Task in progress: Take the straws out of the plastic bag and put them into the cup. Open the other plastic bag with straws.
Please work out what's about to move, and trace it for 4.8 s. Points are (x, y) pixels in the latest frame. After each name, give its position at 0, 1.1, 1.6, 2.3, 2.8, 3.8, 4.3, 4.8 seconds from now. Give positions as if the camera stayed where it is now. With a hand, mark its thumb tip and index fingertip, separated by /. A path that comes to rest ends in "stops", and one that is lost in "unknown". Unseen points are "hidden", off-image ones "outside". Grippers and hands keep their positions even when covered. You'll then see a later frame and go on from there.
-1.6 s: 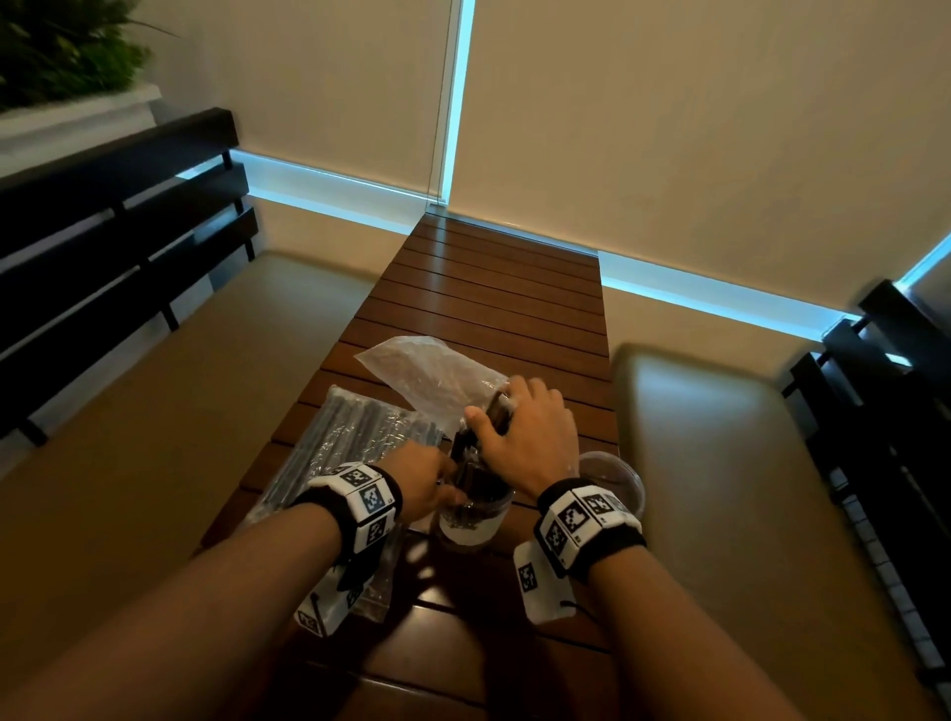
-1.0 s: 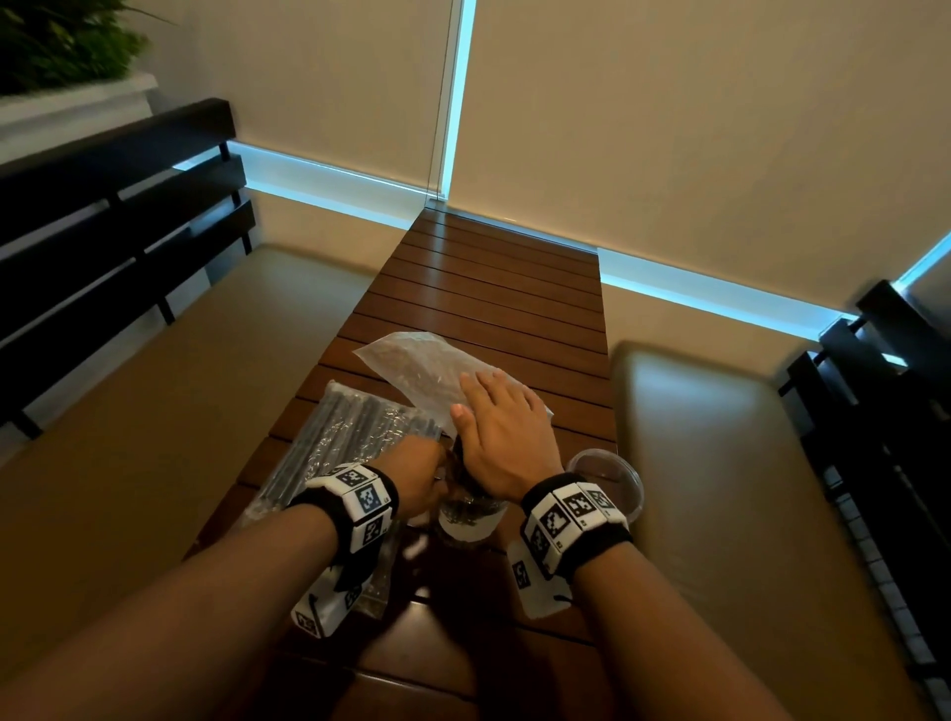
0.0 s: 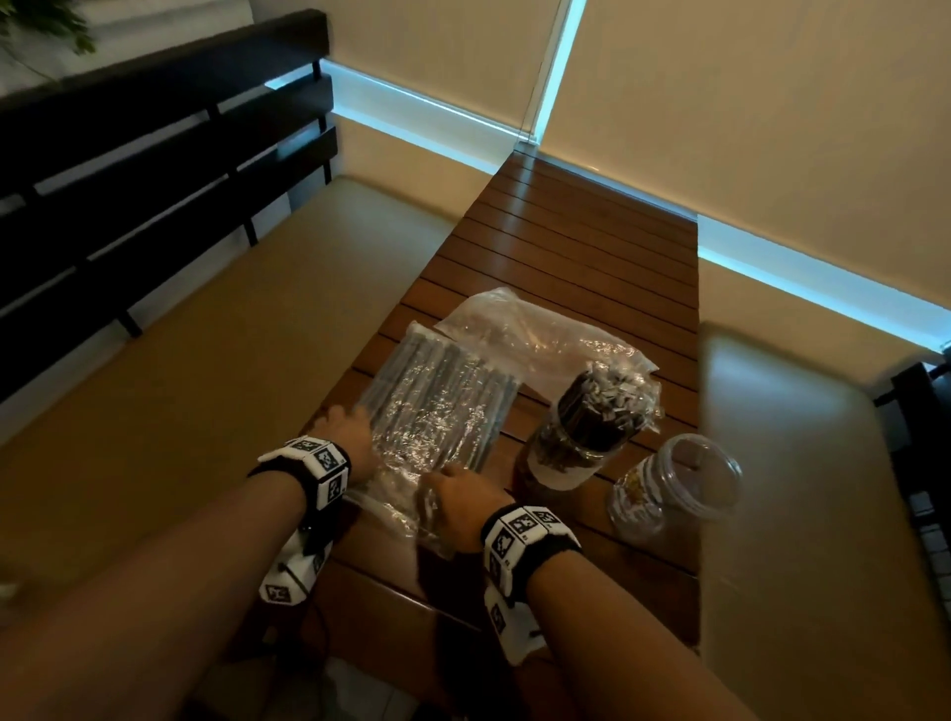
clear zip bag of straws: (428, 428) (469, 386) (486, 395) (488, 400) (495, 397) (504, 391) (491, 397) (484, 409)
left hand: (377, 454)/(356, 411) (470, 315)/(468, 329) (473, 313)/(477, 328) (469, 303)/(469, 320) (487, 308)/(480, 325) (484, 309)/(471, 338) (436, 289)/(436, 277) (450, 295)/(458, 286)
right hand: (434, 520)/(425, 488) (472, 326)/(468, 332) (470, 338)/(472, 338) (472, 355)/(467, 348) (478, 352)/(474, 341) (520, 323)/(508, 335) (596, 344)/(599, 364) (588, 404)/(597, 377)

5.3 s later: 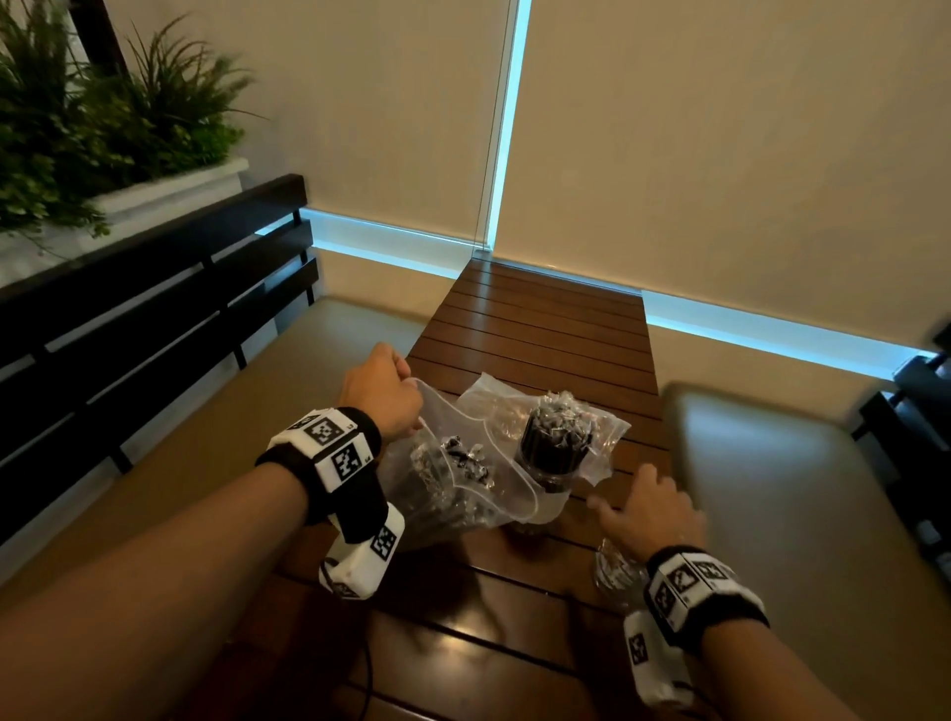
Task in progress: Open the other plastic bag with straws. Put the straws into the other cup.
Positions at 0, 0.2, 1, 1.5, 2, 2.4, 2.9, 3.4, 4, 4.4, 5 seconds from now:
clear zip bag of straws: (446, 476) (449, 482) (409, 542) (388, 567) (421, 567) (451, 522) (483, 518) (426, 507) stops
clear plastic cup: (627, 557) (637, 558) (585, 553) stops
bunch of wrapped black straws: hidden hidden hidden hidden hidden (459, 473) (582, 408) (498, 375) (556, 428) (548, 428) (605, 423)
left hand: (407, 384)/(408, 376) (417, 392)/(417, 386) (431, 453)/(443, 437) (436, 481)/(451, 464) (442, 476)/(467, 460) (433, 425)/(443, 418) (475, 449)/(462, 450) (544, 350)/(542, 376) (555, 439)/(560, 423) (556, 426)/(566, 416) (609, 467)/(602, 456)
right hand: (595, 490)/(637, 485) (606, 542)/(617, 533) (427, 489)/(414, 489) (435, 531)/(422, 518) (437, 528)/(438, 519) (478, 498)/(475, 490) (620, 447)/(590, 413) (493, 470)/(520, 380) (606, 374)/(566, 379) (563, 393)/(579, 385) (603, 390)/(615, 393)

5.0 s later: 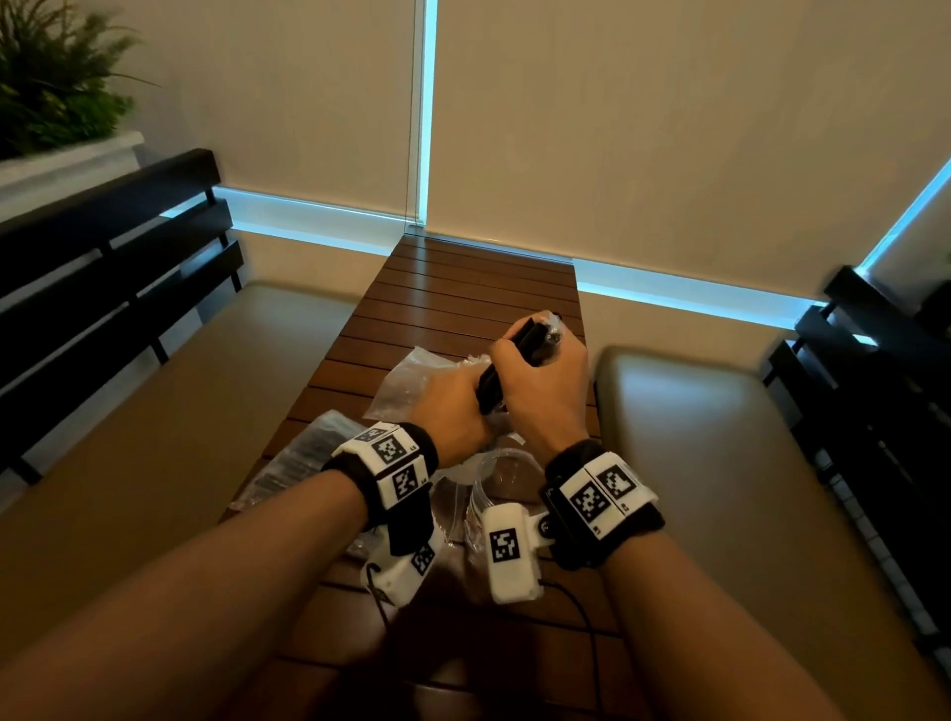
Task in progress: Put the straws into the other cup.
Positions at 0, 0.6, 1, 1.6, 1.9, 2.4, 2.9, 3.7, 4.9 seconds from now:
clear zip bag of straws: (327, 468) (327, 468) (327, 468) (334, 477) (323, 479) (332, 501) (310, 514) (332, 502) (339, 459)
bunch of wrapped black straws: (502, 375) (530, 478) (491, 483) stops
left hand: (515, 418)/(506, 407) (475, 505)/(474, 503) (472, 499)/(484, 488) (444, 509)/(416, 471) (416, 479)/(410, 489) (350, 443)/(364, 439) (342, 446)/(359, 440) (347, 430)/(357, 435) (439, 318)/(423, 348)
right hand: (498, 343)/(508, 344) (524, 443)/(532, 447) (501, 437)/(549, 403) (488, 426)/(498, 416) (425, 479)/(425, 488) (344, 519)/(353, 493) (329, 546)/(326, 517) (353, 491)/(361, 479) (373, 429)/(385, 410)

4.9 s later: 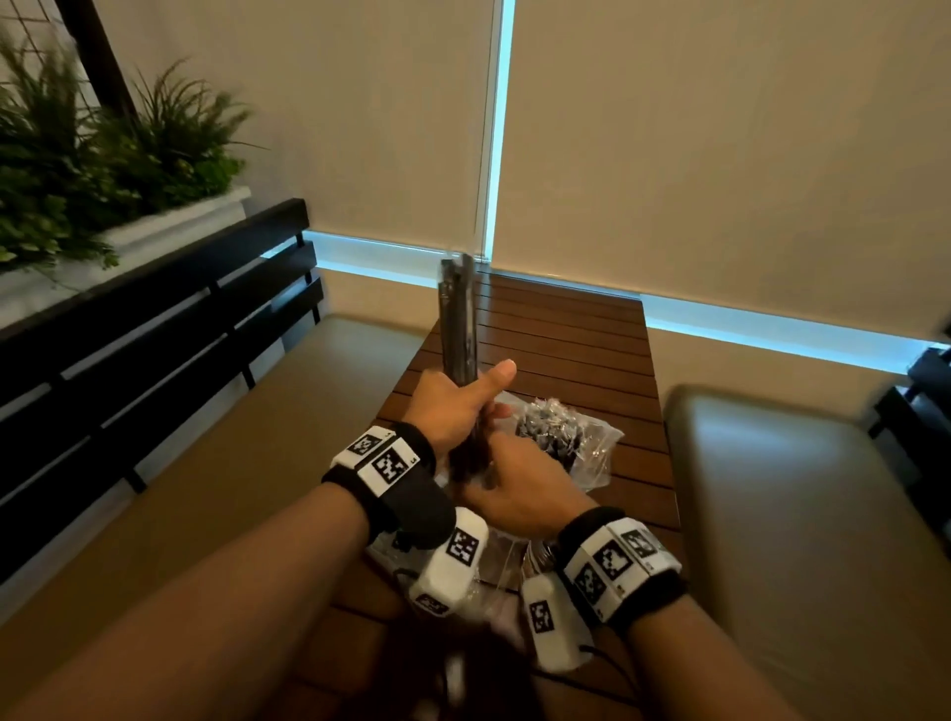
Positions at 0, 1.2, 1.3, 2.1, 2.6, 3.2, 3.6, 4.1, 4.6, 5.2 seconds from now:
clear zip bag of straws: (409, 550) (409, 550) (409, 550) (409, 550) (409, 550) (409, 550) (409, 507) (409, 521) (392, 552) (419, 541)
bunch of wrapped black straws: (462, 364) (636, 405) (622, 419) (606, 504) (583, 523) stops
left hand: (513, 365)/(496, 395) (524, 530)/(505, 517) (536, 554)/(530, 539) (533, 573)/(555, 543) (542, 562)/(554, 545) (546, 562)/(549, 549) (470, 535)/(463, 487) (424, 466)/(423, 469) (418, 477)/(429, 475) (435, 464)/(437, 471)
right hand: (445, 474)/(456, 455) (660, 356)/(668, 367) (647, 372)/(657, 379) (613, 469)/(619, 479) (574, 465)/(621, 410) (558, 495)/(553, 467) (548, 472)/(544, 468) (418, 519)/(432, 517) (410, 556)/(421, 548) (418, 540)/(423, 533)

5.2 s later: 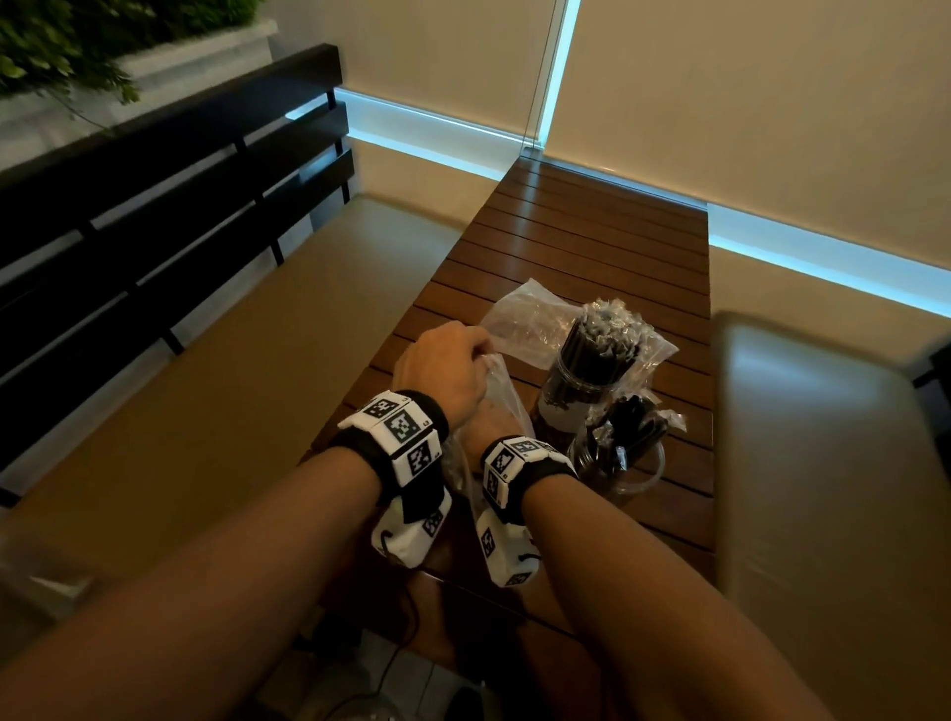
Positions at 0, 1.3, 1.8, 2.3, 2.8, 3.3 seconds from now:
clear plastic cup: (614, 456) (614, 456) (614, 456) (628, 472) (618, 464) (618, 471)
bunch of wrapped black straws: hidden (488, 367) (576, 394) (740, 413) (703, 420) (638, 442)
left hand: (491, 351)/(493, 359) (537, 357)/(536, 389) (575, 412)/(576, 412) (626, 480)/(603, 440) (603, 468)/(608, 457) (604, 466)/(609, 454)
right hand: (459, 425)/(462, 420) (506, 452)/(506, 416) (549, 350)/(555, 337) (797, 265)/(780, 318) (761, 299)/(745, 347) (687, 400)/(670, 413)

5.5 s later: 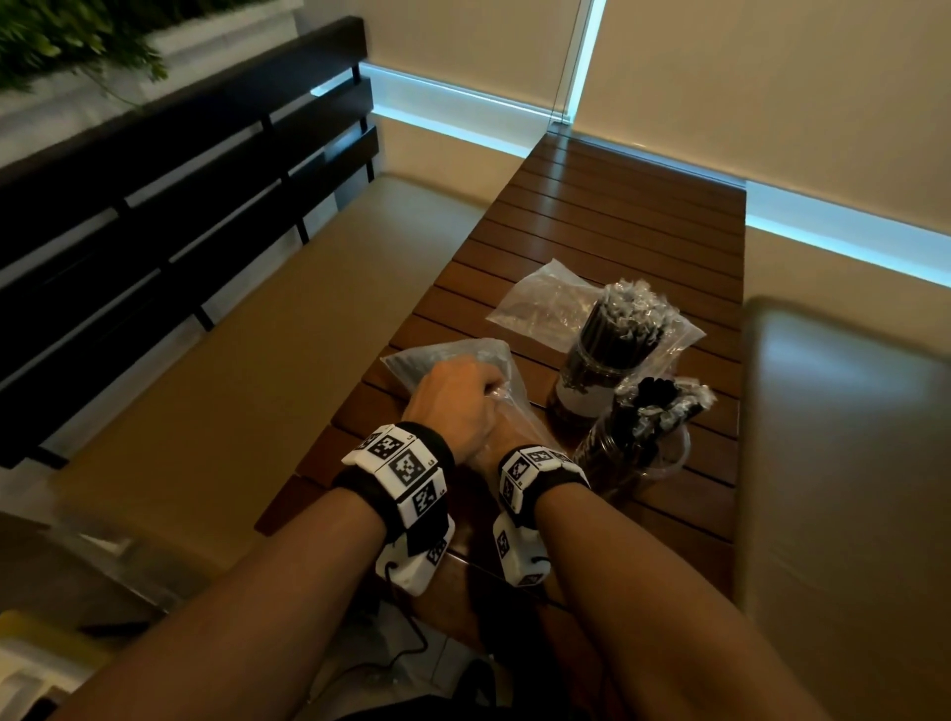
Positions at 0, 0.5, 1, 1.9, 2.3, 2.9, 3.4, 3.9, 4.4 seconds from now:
clear zip bag of straws: (478, 394) (480, 398) (499, 391) (566, 407) stops
bunch of wrapped black straws: hidden hidden hidden (543, 275) (483, 215) (559, 240) (618, 298) (729, 348) (742, 356)
left hand: (493, 392)/(501, 400) (490, 388)/(498, 399) (491, 374)/(500, 378) (605, 342)/(603, 326) (557, 200)/(551, 218) (602, 270)/(581, 287) (615, 336)/(620, 335) (641, 423)/(617, 378) (608, 440)/(608, 433)

